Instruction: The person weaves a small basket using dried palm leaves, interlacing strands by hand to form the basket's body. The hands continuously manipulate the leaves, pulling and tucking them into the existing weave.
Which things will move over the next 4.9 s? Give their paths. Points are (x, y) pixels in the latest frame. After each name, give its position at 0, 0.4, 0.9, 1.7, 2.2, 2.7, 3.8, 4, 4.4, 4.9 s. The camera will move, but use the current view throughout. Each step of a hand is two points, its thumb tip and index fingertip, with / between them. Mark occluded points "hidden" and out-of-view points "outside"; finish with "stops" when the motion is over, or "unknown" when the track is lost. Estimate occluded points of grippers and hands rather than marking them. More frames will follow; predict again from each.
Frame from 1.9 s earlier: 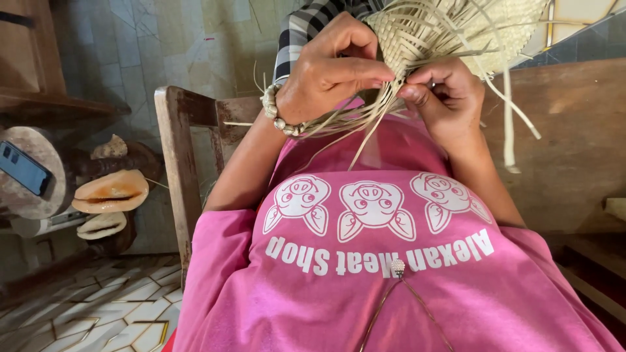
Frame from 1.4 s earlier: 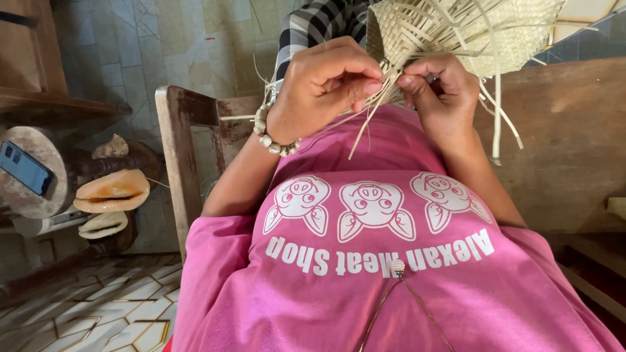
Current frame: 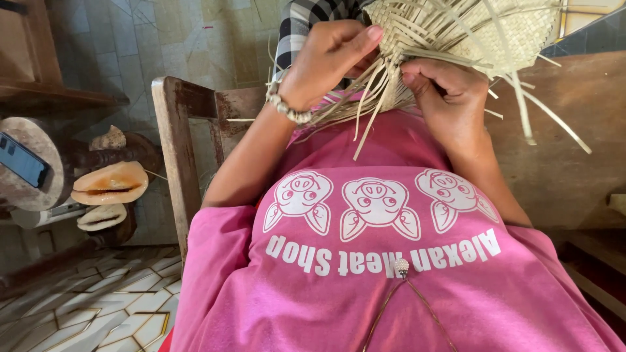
woven palm leaf basket: (448, 37) (455, 37) (451, 41) (443, 50) (446, 50) (419, 45) (419, 43) (418, 43) (422, 41) (425, 45)
thin metal weaving tool: hidden (506, 154) (542, 174) (502, 128) (508, 137) (481, 111) (478, 120) (486, 118) (501, 136) (478, 121)
left hand: (378, 35)/(352, 64) (389, 32)/(362, 54) (395, 52)/(381, 46) (389, 51)/(384, 40) (390, 63)/(369, 62) (382, 65)/(381, 66) (368, 47)/(332, 73) (370, 47)/(333, 75) (375, 58)/(347, 85) (381, 66)/(357, 83)
right hand: (406, 69)/(403, 71) (437, 97)/(412, 75) (459, 113)/(439, 92) (424, 77)/(402, 67) (423, 89)/(398, 72) (409, 78)/(395, 74) (404, 81)/(392, 75) (403, 80)/(389, 76) (404, 89)/(386, 75) (398, 84)/(392, 80)

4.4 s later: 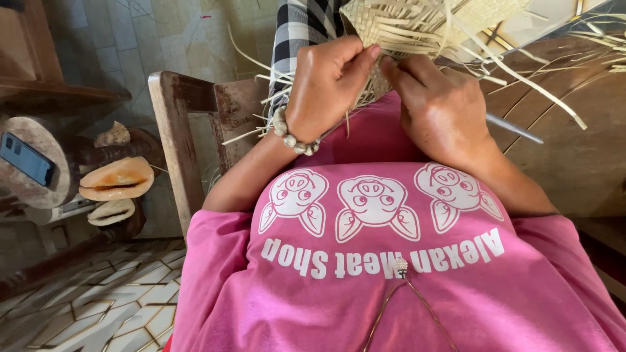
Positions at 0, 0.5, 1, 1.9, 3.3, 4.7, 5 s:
thin metal weaving tool: (511, 126) (486, 111) (488, 111) (493, 112) (483, 106) hidden hidden
left hand: (374, 46)/(346, 76) (381, 54)/(356, 74) (375, 53)/(361, 78) (371, 55)/(356, 78) (378, 79)/(366, 84) (380, 65)/(360, 80) (370, 54)/(357, 78)
right hand: (407, 78)/(387, 64) (400, 73)/(393, 69) (402, 75)/(396, 69) (400, 74)/(386, 69) (407, 74)/(395, 78) (400, 76)/(397, 87) (401, 79)/(396, 79)

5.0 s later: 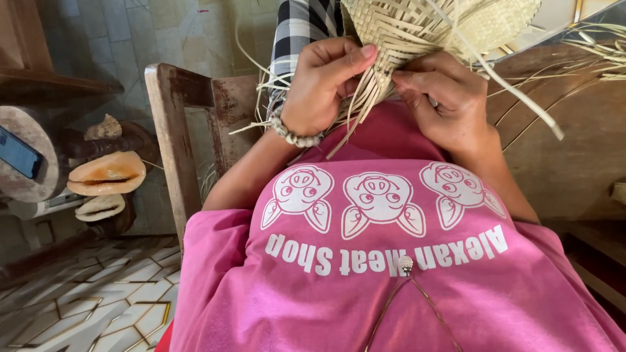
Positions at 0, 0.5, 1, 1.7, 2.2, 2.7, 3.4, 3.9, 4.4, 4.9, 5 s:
woven palm leaf basket: (432, 33) (429, 34) (429, 31) (448, 26) (447, 30) (447, 29) (445, 29) (448, 30) (448, 30) (452, 34) (452, 34)
thin metal weaving tool: hidden (492, 106) hidden hidden hidden hidden hidden hidden hidden (493, 125) (497, 124)
left hand: (376, 51)/(362, 75) (378, 61)/(353, 85) (376, 57)/(359, 90) (379, 96)/(388, 89) (373, 75)/(375, 73) (373, 65)/(374, 68) (369, 70)/(369, 76) (374, 71)/(373, 71) (382, 76)/(382, 72) (372, 54)/(363, 41) (382, 44)/(365, 52)
right hand: (404, 78)/(400, 77) (406, 81)/(397, 89) (395, 81)/(405, 79) (411, 65)/(414, 75) (405, 67)/(414, 75) (401, 73)/(412, 77) (397, 76)/(407, 80) (396, 79)/(406, 80) (396, 77)/(402, 81) (413, 72)/(399, 69) (415, 74)/(398, 70)

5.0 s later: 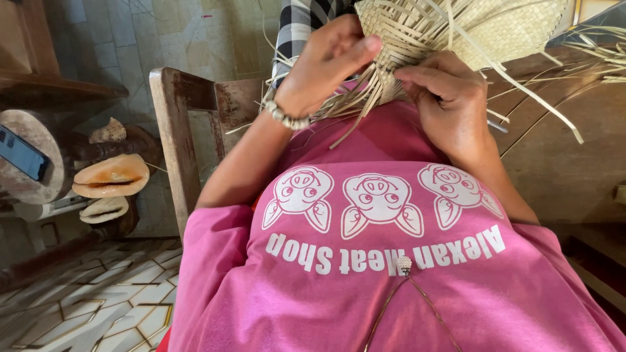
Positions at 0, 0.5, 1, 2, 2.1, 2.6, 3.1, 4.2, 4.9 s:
woven palm leaf basket: (450, 37) (472, 37) (456, 34) (437, 33) (433, 32) (443, 36) (449, 38) (443, 41) (429, 42)
thin metal weaving tool: (496, 126) (500, 144) (518, 161) hidden hidden (542, 130) (523, 127) (516, 128) hidden
left hand: (380, 48)/(365, 56) (403, 65)/(374, 68) (385, 28)/(365, 36) (387, 66)/(365, 78) (381, 58)/(359, 71) (388, 63)/(381, 55) (391, 58)/(365, 72) (391, 66)/(361, 74) (374, 52)/(358, 75)
right hand: (414, 77)/(397, 73) (430, 87)/(411, 71) (454, 105)/(425, 78) (418, 76)/(416, 75) (421, 77)/(421, 76) (444, 127)/(427, 112) (428, 81)/(419, 68) (429, 86)/(399, 75) (418, 76)/(399, 74)

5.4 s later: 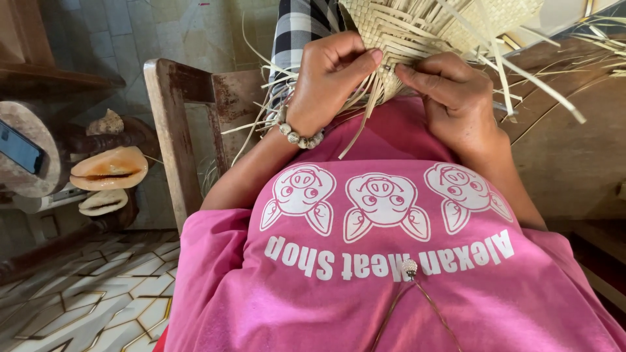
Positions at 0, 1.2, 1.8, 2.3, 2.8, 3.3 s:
woven palm leaf basket: (432, 33) (435, 29) (429, 35) (418, 35) (430, 40) (429, 38)
thin metal weaving tool: hidden (486, 122) hidden hidden (521, 113) hidden
left hand: (382, 55)/(369, 75) (381, 55)/(364, 75) (375, 57)/(369, 76) (368, 56)/(350, 81) (372, 57)/(348, 80) (376, 59)/(357, 80)
right hand: (412, 74)/(401, 70) (406, 71)/(401, 66) (411, 74)/(397, 75) (409, 78)/(397, 75) (404, 79)/(393, 82) (413, 83)/(397, 79)

